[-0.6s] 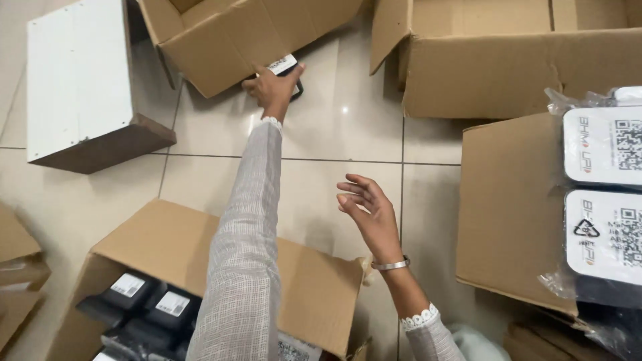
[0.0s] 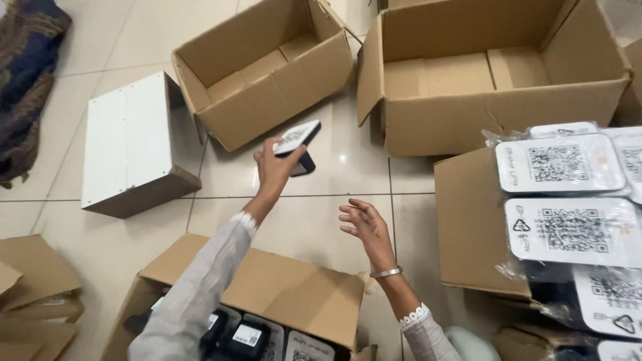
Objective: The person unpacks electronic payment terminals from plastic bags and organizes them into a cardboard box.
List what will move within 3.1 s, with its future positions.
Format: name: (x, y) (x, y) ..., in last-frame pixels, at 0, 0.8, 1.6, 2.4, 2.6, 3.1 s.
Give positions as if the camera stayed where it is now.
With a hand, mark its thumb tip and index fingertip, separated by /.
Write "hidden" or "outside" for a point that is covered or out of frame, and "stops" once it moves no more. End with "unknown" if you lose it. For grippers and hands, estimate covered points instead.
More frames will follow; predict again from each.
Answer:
black payment terminal with white QR code face: (298, 143) (261, 352) (288, 338) (295, 344) outside hidden
left hand: (302, 151)/(280, 140) outside outside/(250, 337) outside/(259, 343) outside/(225, 328) outside
right hand: (355, 210)/(350, 201) (274, 359)/(284, 330) (298, 340)/(315, 318) outside/(270, 334) outside outside

